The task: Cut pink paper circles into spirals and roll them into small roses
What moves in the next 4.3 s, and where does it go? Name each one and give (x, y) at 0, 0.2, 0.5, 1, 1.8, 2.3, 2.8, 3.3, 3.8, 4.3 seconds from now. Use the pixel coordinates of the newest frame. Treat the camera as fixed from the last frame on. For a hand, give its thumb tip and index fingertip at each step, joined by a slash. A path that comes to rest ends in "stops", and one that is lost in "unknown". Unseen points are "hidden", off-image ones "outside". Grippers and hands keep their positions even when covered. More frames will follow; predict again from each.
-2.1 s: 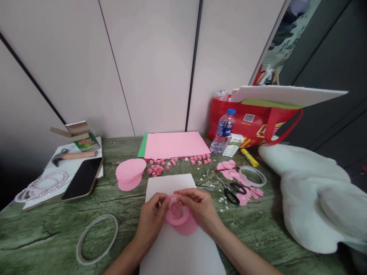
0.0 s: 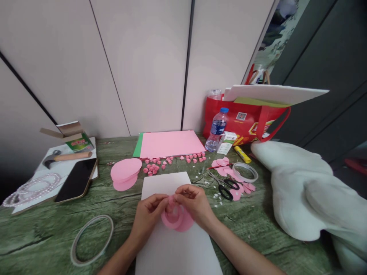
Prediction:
right hand: (175, 197)/(176, 195) (175, 195)/(175, 193) (176, 193)/(173, 190) (176, 194)/(175, 191) (177, 194)/(174, 188) (176, 194)/(176, 193) (176, 193)/(175, 190) (176, 193)/(174, 189) (175, 195)/(177, 193) (175, 195)/(176, 192)

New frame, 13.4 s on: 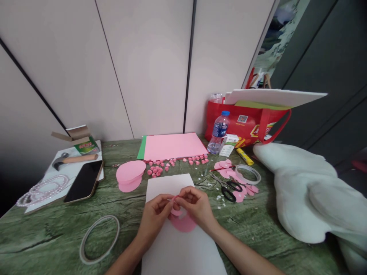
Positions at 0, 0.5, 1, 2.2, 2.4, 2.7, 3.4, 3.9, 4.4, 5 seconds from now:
pink paper spiral rose: (175, 205) (173, 203) (175, 204) (169, 201) (169, 201) (170, 201) (176, 205) (174, 203) stops
left hand: (176, 200)/(177, 199) (174, 198)/(176, 197) (176, 200)/(178, 200) (169, 196)/(170, 196) (169, 196)/(169, 196) (170, 197)/(170, 198) (175, 204)/(176, 200) (174, 203)/(176, 202) (173, 207)/(177, 205) (175, 204)/(176, 201)
right hand: (177, 199)/(180, 198) (176, 199)/(176, 195) (176, 201)/(180, 200) (170, 207)/(175, 207) (172, 205)/(175, 210) (175, 198)/(177, 204) (176, 198)/(174, 203) (175, 199)/(173, 203) (178, 204)/(173, 207) (175, 203)/(175, 205)

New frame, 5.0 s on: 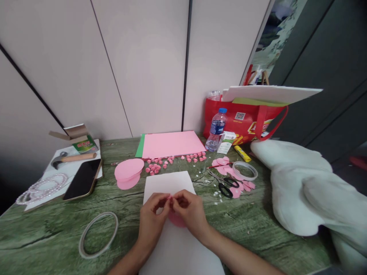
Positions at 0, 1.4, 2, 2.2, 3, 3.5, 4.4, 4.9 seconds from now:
pink paper spiral rose: (170, 199) (170, 200) (169, 199) (168, 200) (170, 199) (148, 184) (139, 179) (142, 179)
white tape roll: (99, 235) (99, 235) (99, 235) (99, 235) (99, 235) (99, 235) (132, 216) (141, 212)
left hand: (171, 201)/(173, 198) (170, 202)/(173, 198) (170, 203)/(170, 195) (169, 202)/(170, 197) (170, 203)/(175, 195) (148, 182)/(148, 176) (143, 180)/(143, 174) (142, 181)/(143, 173)
right hand: (172, 200)/(171, 202) (170, 201)/(170, 202) (171, 202)/(171, 203) (170, 203)/(170, 206) (170, 200)/(173, 203) (159, 220)/(154, 223) (138, 231)/(141, 230) (215, 185)/(208, 179)

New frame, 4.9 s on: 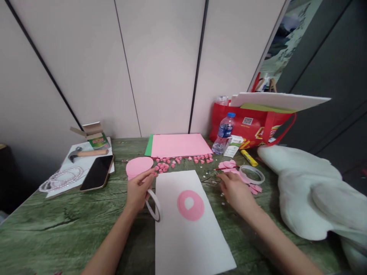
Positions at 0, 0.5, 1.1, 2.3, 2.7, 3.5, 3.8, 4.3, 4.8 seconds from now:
pink paper spiral rose: (155, 173) (158, 177) (162, 182) (164, 186) (165, 189) (164, 188) (165, 189) (166, 189) (169, 193)
white tape roll: (152, 205) (151, 210) (151, 216) (152, 221) (152, 226) (154, 221) (154, 221) (155, 220) (152, 226)
black-handled scissors: (222, 180) (231, 182) (180, 207) (172, 212) (167, 206) (172, 216) (173, 216) (174, 218) (175, 224)
left hand: (155, 175)/(155, 168) (157, 177)/(159, 171) (162, 182)/(164, 176) (163, 184)/(167, 179) (166, 190)/(170, 185) (165, 186)/(168, 182) (166, 186)/(169, 183) (166, 187)/(169, 184) (168, 193)/(174, 190)
right hand: (223, 184)/(216, 178) (240, 188)/(233, 179) (185, 217)/(174, 200) (175, 203)/(165, 200) (174, 200)/(160, 199) (174, 227)/(169, 213) (176, 226)/(171, 214) (178, 225)/(175, 215) (177, 230)/(179, 221)

